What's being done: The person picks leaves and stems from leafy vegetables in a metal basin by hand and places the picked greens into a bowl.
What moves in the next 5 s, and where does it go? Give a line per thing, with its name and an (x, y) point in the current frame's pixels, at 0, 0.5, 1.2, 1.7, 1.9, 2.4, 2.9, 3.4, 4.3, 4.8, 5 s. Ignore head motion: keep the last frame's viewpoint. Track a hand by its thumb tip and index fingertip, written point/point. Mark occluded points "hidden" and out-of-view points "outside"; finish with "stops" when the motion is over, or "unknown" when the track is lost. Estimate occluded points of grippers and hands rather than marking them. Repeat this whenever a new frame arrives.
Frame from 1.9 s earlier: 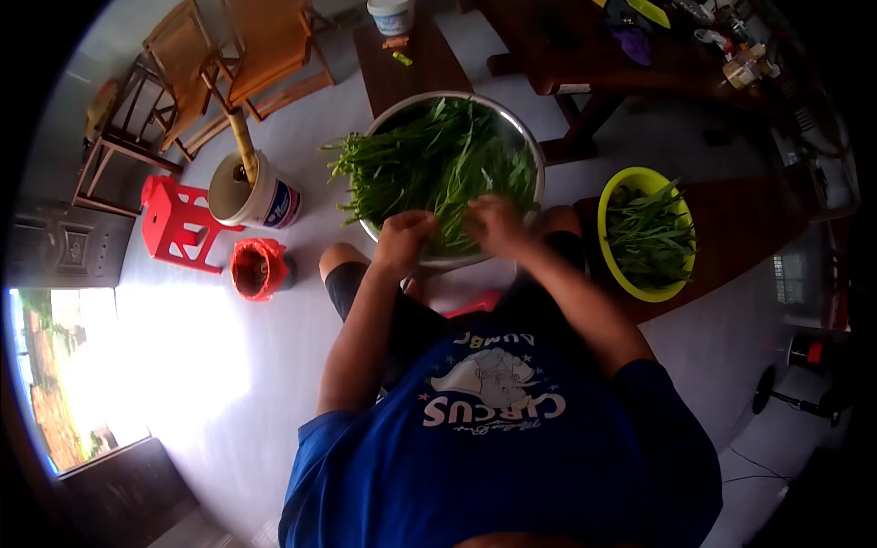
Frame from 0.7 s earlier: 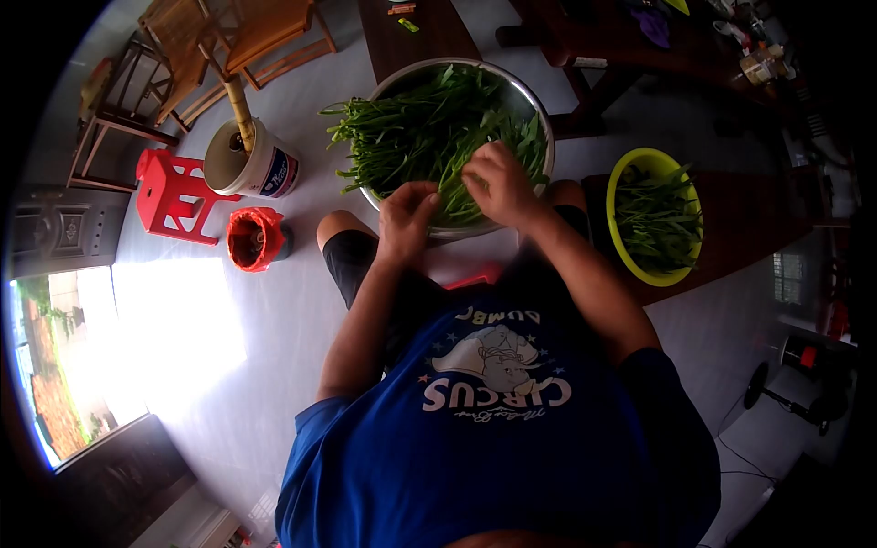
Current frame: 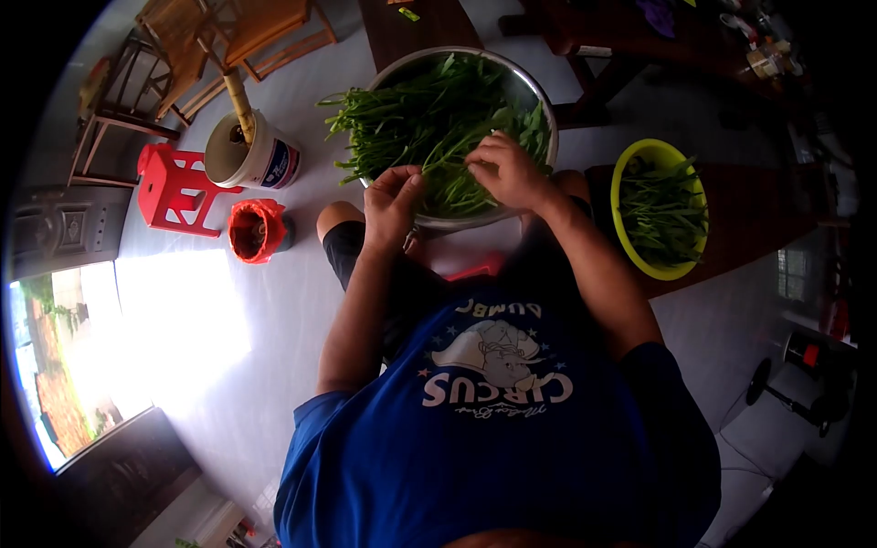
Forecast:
bunch of leafy green stems: (447, 162) (451, 165) (471, 152) (461, 172) (463, 173) (469, 173) (473, 177) (486, 165) (690, 183) (668, 186) (664, 186)
left hand: (419, 178)/(420, 173) (432, 182)/(434, 174) (435, 185)/(441, 175) (435, 201)/(447, 180) (436, 204)/(451, 182) (444, 212)/(461, 188) (448, 212)/(462, 190) (437, 190)/(442, 181) (477, 178)/(480, 177) (484, 186)/(480, 180) (449, 171)/(450, 166)
right hand: (474, 168)/(472, 164) (476, 156)/(479, 156) (518, 100)/(520, 99) (479, 147)/(482, 144) (477, 152)/(482, 149) (482, 164)/(485, 159) (486, 174)/(485, 169) (503, 119)/(500, 121) (746, 159)/(738, 153) (642, 215)/(657, 192) (640, 214)/(653, 196)

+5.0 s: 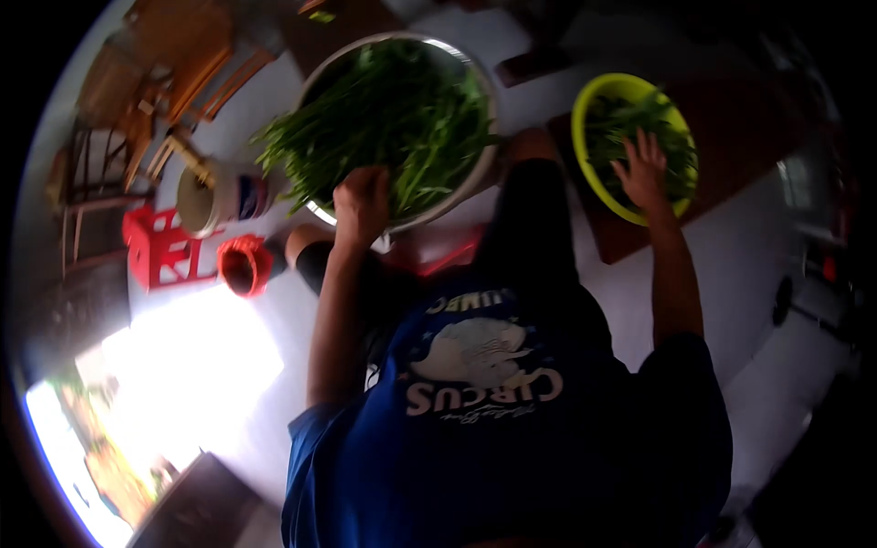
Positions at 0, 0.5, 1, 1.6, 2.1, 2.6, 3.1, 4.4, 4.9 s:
bunch of leafy green stems: hidden hidden hidden (335, 143) (319, 132) (328, 127) (350, 136) (355, 157) (358, 167)
left hand: (381, 174)/(381, 168) (358, 185)/(353, 179) (369, 190)/(361, 188) (337, 171)/(337, 164) (287, 153)/(290, 151) (288, 168)/(297, 165) (309, 178)/(321, 179) (345, 172)/(348, 176) (357, 173)/(359, 177)
right hand: (615, 160)/(626, 136) (516, 130)/(520, 105) (424, 189)/(421, 169) (423, 190)/(413, 163) (423, 192)/(413, 164) (421, 189)/(415, 164) (384, 105)/(384, 100) (383, 137)/(389, 135) (367, 160)/(377, 159)

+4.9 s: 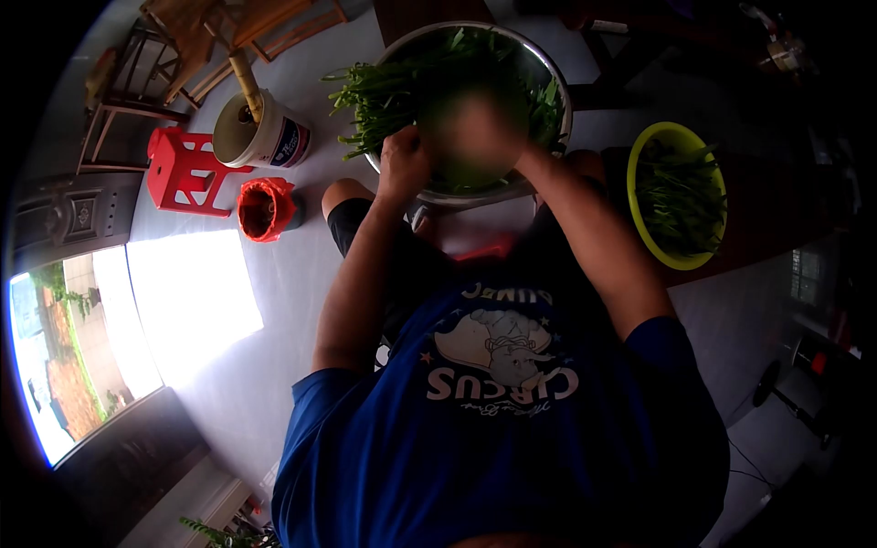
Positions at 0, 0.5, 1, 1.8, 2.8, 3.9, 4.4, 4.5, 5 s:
bunch of leafy green stems: (436, 132) (464, 115) (448, 111) (447, 115) (453, 124) (453, 124) (467, 129) (471, 129) (564, 110)
left hand: (433, 138)/(431, 143) (398, 128)/(406, 134) (387, 120)/(395, 126) (390, 113)/(397, 118) (408, 118)/(417, 131) (435, 122)/(429, 128) (448, 126)/(441, 129) (455, 127)/(449, 131) (492, 140)/(489, 138)
right hand: (448, 127)/(458, 130) (533, 67)/(531, 75) (495, 98)/(486, 91) (476, 115)/(477, 111) (493, 109)/(498, 109) (470, 120)/(469, 113) (462, 150)/(471, 143) (465, 147)/(476, 138) (613, 64)/(598, 62)

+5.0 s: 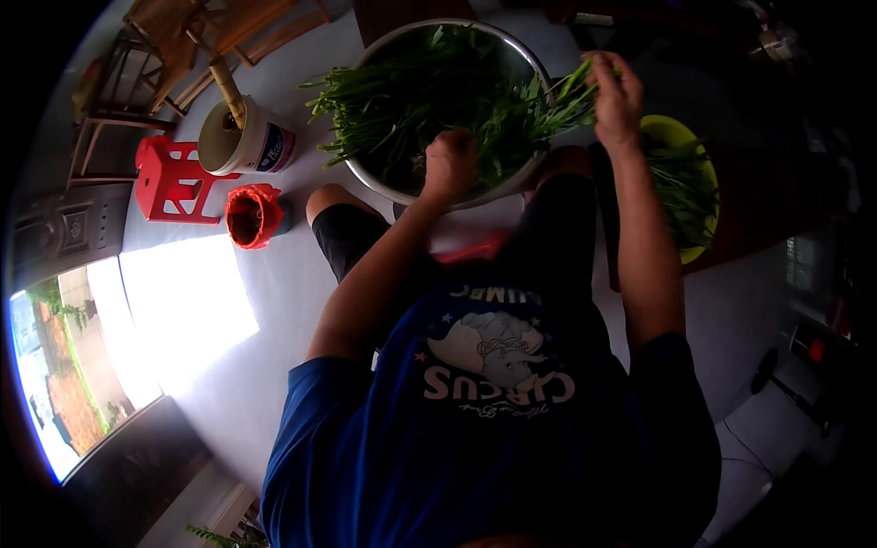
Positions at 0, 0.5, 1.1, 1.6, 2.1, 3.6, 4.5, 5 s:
bunch of leafy green stems: (545, 110) (677, 166) (666, 165) (670, 165) hidden hidden hidden hidden
bunch of leafy green stems: hidden hidden hidden hidden hidden (426, 120) (469, 114) (488, 113)
left hand: (474, 142)/(471, 139) (499, 170)/(485, 148) (462, 155)/(452, 155) (451, 144)/(450, 138) (442, 133)/(437, 130) (412, 158)/(407, 155) (455, 148)/(455, 158) (470, 154)/(468, 149)
right hand: (598, 59)/(582, 57) (727, 135)/(729, 131) (650, 168)/(667, 142) (469, 160)/(464, 146) (473, 169)/(477, 151) (440, 127)/(427, 119) (485, 133)/(477, 120) (483, 141)/(490, 133)

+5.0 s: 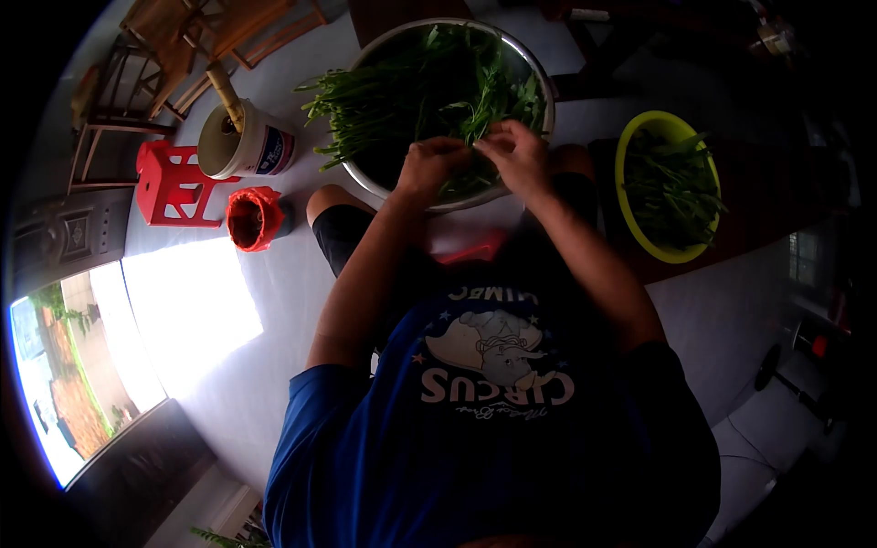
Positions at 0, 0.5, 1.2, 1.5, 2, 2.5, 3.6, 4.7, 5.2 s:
bunch of leafy green stems: (484, 112) (501, 115) (492, 110) (490, 110) (493, 112) (485, 115) (494, 116) (499, 107) (533, 100)
left hand: (467, 155)/(464, 150) (465, 148)/(466, 146) (452, 148)/(449, 145) (447, 148)/(447, 144) (448, 150)/(449, 149) (442, 142)/(450, 147) (453, 154)/(452, 144) (465, 134)/(467, 140) (477, 146)/(469, 148)
right hand: (479, 141)/(487, 132) (489, 136)/(487, 131) (467, 137)/(467, 132) (459, 138)/(458, 137) (456, 140)/(458, 148) (483, 126)/(482, 126) (484, 108)/(488, 116) (492, 117)/(490, 122) (526, 100)/(522, 105)

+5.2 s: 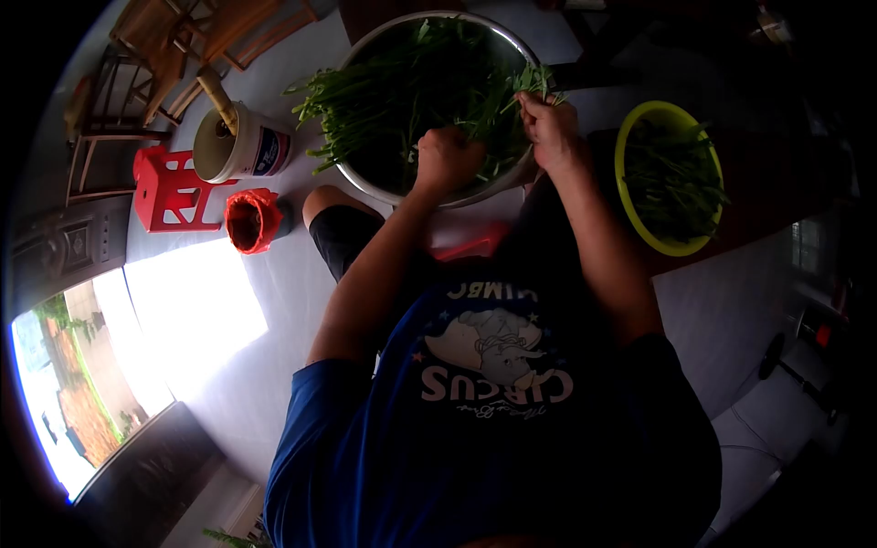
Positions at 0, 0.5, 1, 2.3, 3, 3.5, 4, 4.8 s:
bunch of leafy green stems: (528, 93) (691, 154) (685, 183) hidden hidden hidden hidden hidden
leafy green stalk: hidden hidden hidden (435, 104) (436, 115) (437, 131) (444, 126) (443, 136)
left hand: (471, 143)/(463, 145) (480, 157)/(477, 140) (428, 132)/(426, 128) (415, 151)/(409, 140) (412, 155)/(407, 149) (397, 147)/(402, 148) (395, 148)/(399, 148) (423, 151)/(420, 143)
right hand: (521, 94)/(517, 99) (676, 149)/(674, 150) (684, 204)/(692, 200) (477, 111)/(476, 108) (452, 113)/(454, 110) (464, 118)/(469, 118) (474, 82)/(479, 85) (436, 142)/(437, 138)

